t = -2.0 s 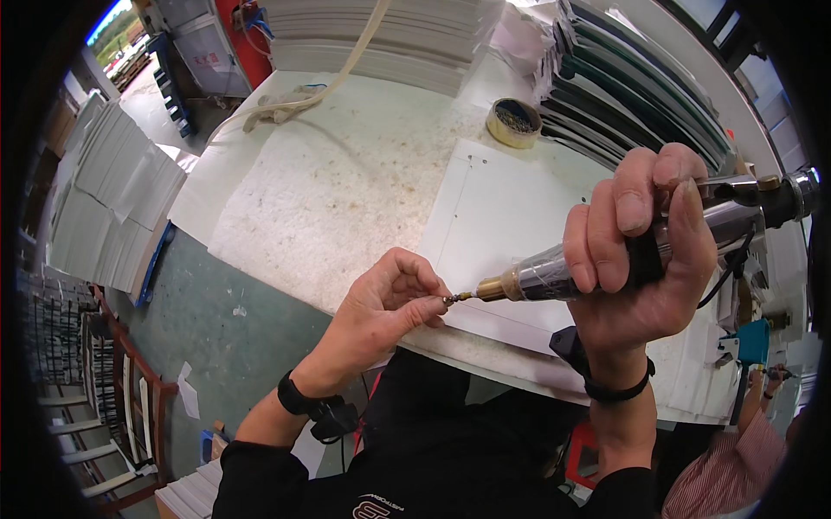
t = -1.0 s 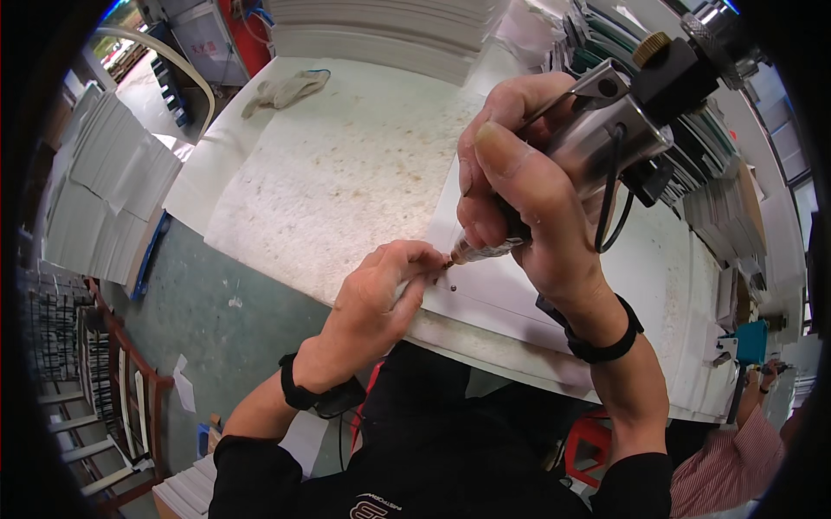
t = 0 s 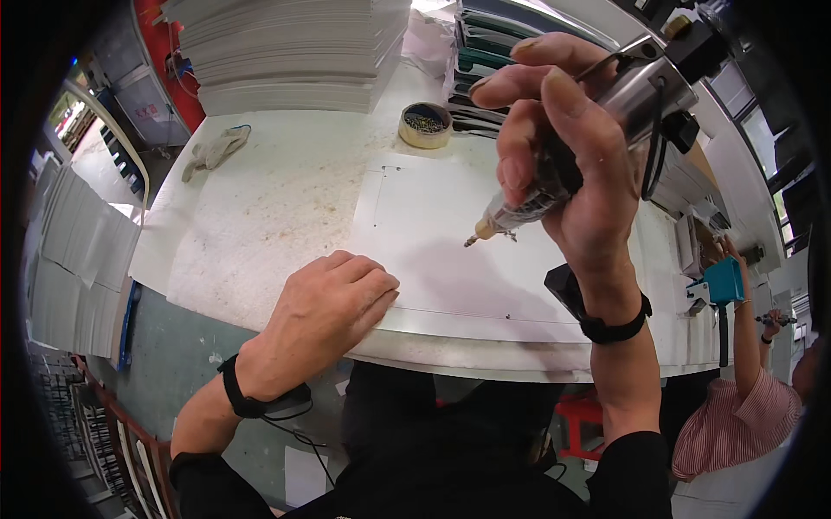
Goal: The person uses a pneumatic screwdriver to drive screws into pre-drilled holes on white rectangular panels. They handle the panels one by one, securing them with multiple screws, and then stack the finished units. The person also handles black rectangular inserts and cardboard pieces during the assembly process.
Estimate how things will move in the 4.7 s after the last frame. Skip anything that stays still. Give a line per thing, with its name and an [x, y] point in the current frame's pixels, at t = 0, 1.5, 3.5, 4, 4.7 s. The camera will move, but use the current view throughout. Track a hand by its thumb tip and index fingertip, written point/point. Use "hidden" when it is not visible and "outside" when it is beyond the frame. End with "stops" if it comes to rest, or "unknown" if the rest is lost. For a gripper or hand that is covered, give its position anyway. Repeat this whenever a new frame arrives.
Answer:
pneumatic screwdriver: [591, 143] [601, 200] [467, 86] [665, 193] [669, 214]
small metal screw: hidden [429, 271] [373, 226] stops
left hand: [385, 299]/[389, 289] [421, 276]/[412, 262] [356, 272]/[371, 251] [509, 217]/[514, 214] [500, 228]/[504, 219]
right hand: [559, 74]/[516, 52] [655, 142]/[618, 100] [434, 29]/[391, 21] [672, 154]/[657, 109] [696, 183]/[683, 138]

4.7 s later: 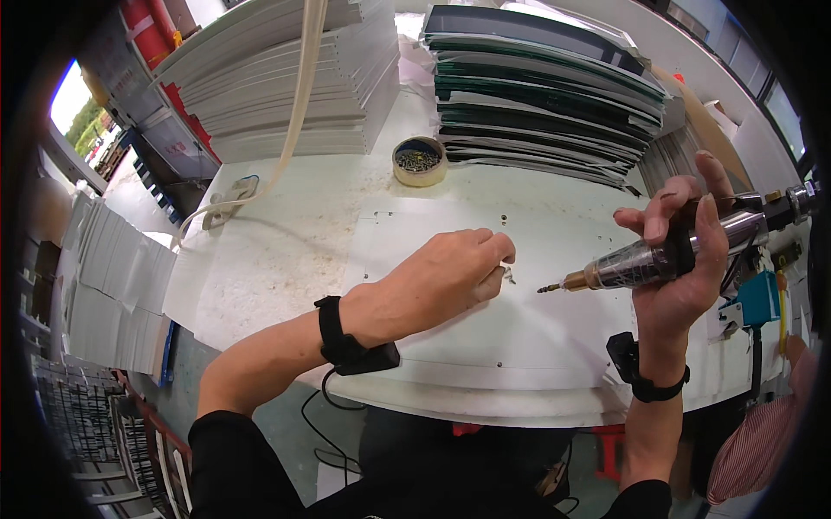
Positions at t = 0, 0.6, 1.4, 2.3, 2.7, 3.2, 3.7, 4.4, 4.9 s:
pneumatic screwdriver: [675, 249] [534, 203] [521, 205] [401, 127] [357, 112] [365, 118] [353, 123] [620, 166] [716, 301]
small metal screw: [504, 265] [434, 298] [438, 296] [404, 249] [403, 219] [375, 222] stops
left hand: [492, 270]/[498, 260] [401, 299]/[391, 288] [397, 300]/[391, 286] [369, 256]/[364, 244] [369, 230]/[377, 209] [362, 238]/[373, 215] [364, 277]/[378, 260] [455, 278]/[461, 266] [484, 278]/[488, 271]
right hand: [708, 207]/[691, 144] [575, 112]/[535, 95] [568, 108]/[522, 90] [371, 52]/[360, 56] [314, 87]/[323, 94] [322, 98]/[332, 106] [313, 125]/[334, 133] [595, 93]/[557, 32] [736, 271]/[727, 203]

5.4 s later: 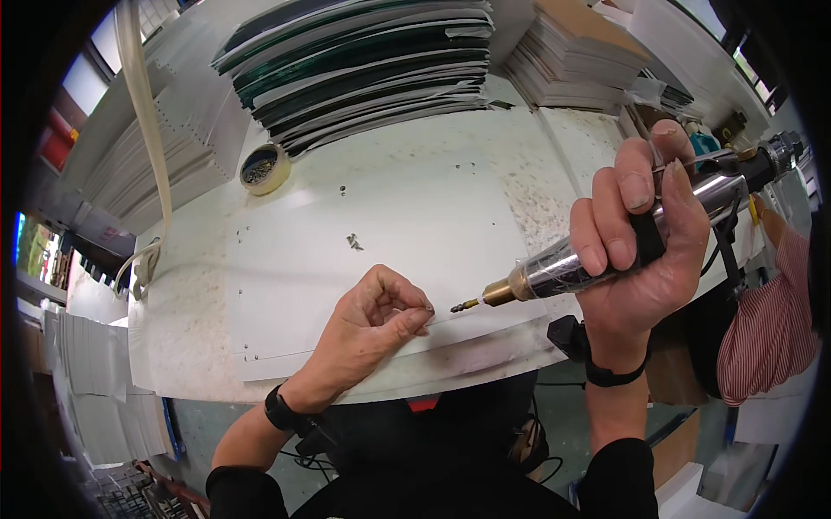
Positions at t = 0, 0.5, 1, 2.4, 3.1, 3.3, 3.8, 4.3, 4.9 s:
pneumatic screwdriver: [636, 236] [615, 230] [610, 228] [617, 195] [626, 195] [627, 197] [630, 195] [608, 191] [607, 182]
small metal screw: [430, 313] [440, 312] [443, 310] [515, 284] stops
small metal screw: hidden hidden hidden hidden hidden [360, 244] [441, 279] [441, 282] [457, 271]
left hand: [423, 313]/[413, 300] [434, 314]/[424, 295] [439, 316]/[427, 294] [484, 290]/[503, 261] [346, 242]/[347, 232] [353, 243]/[351, 237] [434, 279]/[435, 277] [434, 288]/[433, 265] [451, 281]/[450, 256]
right hand: [683, 171]/[649, 112] [659, 167]/[628, 114] [656, 167]/[623, 117] [542, 209]/[563, 205] [635, 165]/[605, 140] [629, 165]/[602, 143] [670, 134]/[635, 121] [650, 122]/[613, 125] [634, 103]/[605, 117]

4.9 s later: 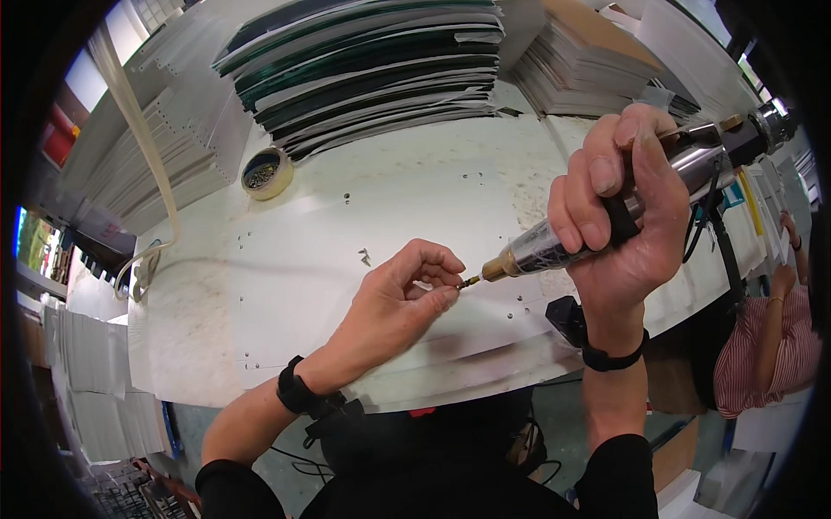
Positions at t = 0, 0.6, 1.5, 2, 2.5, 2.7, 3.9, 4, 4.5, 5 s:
pneumatic screwdriver: [623, 208] [605, 135] [557, 125] [597, 165] [605, 193] [616, 192] [582, 166] [581, 136] [524, 64] [520, 73]
small metal screw: [462, 284] [499, 235] [497, 238] hidden hidden hidden hidden [500, 238] stops
small metal screw: hidden hidden hidden hidden hidden hidden [435, 272] [450, 249] [482, 183] [477, 171]
left hand: [456, 295]/[455, 268] [483, 239]/[491, 219] [475, 241]/[484, 216] [354, 258]/[360, 244] [359, 257]/[356, 248] [359, 254]/[358, 243] [421, 275]/[417, 259] [438, 250]/[433, 236] [465, 188]/[473, 173] [455, 187]/[469, 165]
right hand: [656, 127]/[625, 139] [552, 96]/[549, 116] [493, 137]/[503, 143] [594, 125]/[567, 114] [640, 125]/[609, 146] [663, 130]/[628, 147] [635, 88]/[593, 90] [610, 58]/[563, 64] [476, 41]/[483, 55] [475, 53]/[484, 69]

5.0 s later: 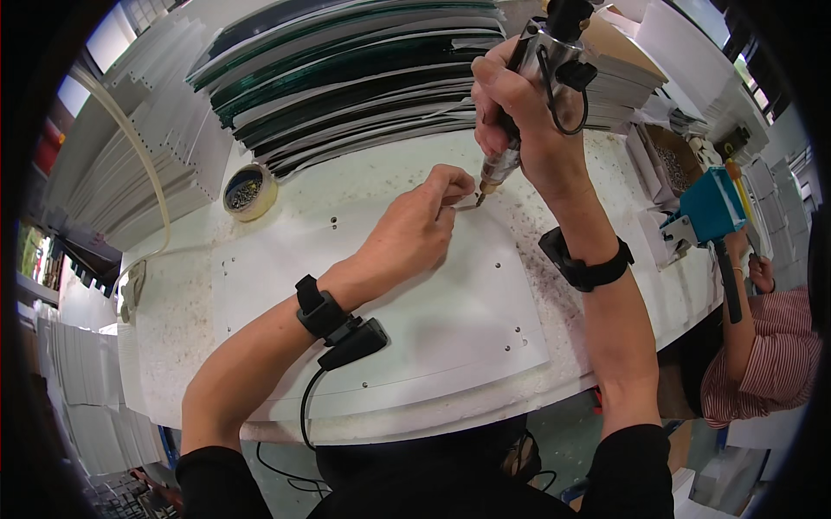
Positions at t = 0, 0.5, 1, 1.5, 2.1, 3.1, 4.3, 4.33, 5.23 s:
pneumatic screwdriver: [530, 93] [493, 88] [547, 113] [548, 159] [137, 200] [94, 348] [101, 358] [101, 356] [154, 351]
small metal screw: [478, 205] [471, 213] [448, 224] [417, 240] hidden hidden hidden hidden hidden
left hand: [449, 210]/[464, 186] [430, 213]/[449, 184] [354, 305]/[363, 284] [340, 290]/[340, 281] [175, 334]/[168, 327] [165, 400]/[182, 367] [178, 405]/[195, 385] [179, 403]/[195, 385] [237, 421]/[208, 405]
right hand: [480, 69]/[488, 86] [424, 97]/[439, 108] [457, 86]/[464, 117] [470, 130]/[487, 149] [138, 290]/[143, 247] [58, 365]/[69, 347] [50, 359]/[70, 348] [50, 359]/[70, 346] [167, 355]/[148, 353]

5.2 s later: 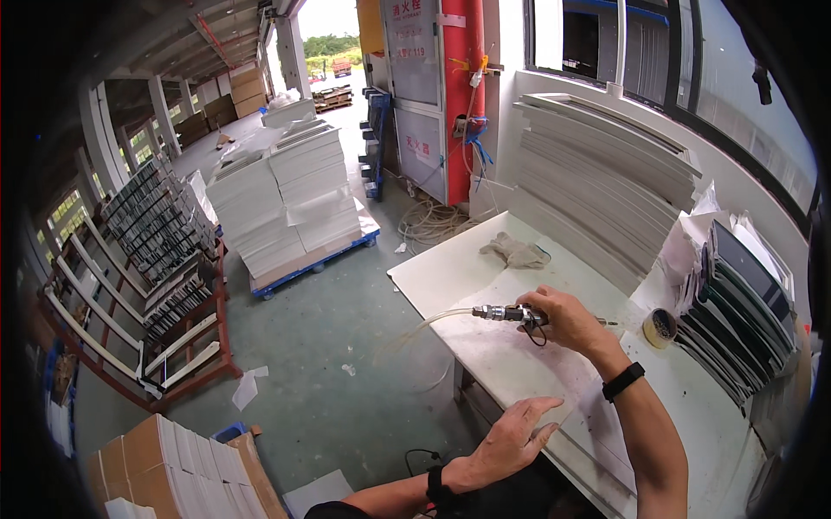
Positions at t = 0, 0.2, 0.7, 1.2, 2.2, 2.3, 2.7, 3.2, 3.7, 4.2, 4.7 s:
pneumatic screwdriver: [532, 315] [533, 318] [566, 324] [566, 324] hidden hidden hidden hidden hidden hidden hidden
white panel with glass insert: [649, 448] [649, 448] [659, 437] [645, 461] outside outside hidden hidden hidden hidden hidden
left hand: [554, 425]/[559, 399] [559, 422]/[567, 398] [592, 421]/[602, 383] [585, 455]/[602, 413] [656, 487]/[652, 472] outside unknown
right hand: [531, 328]/[522, 307] [535, 328]/[521, 307] [702, 425]/[713, 405] outside unknown

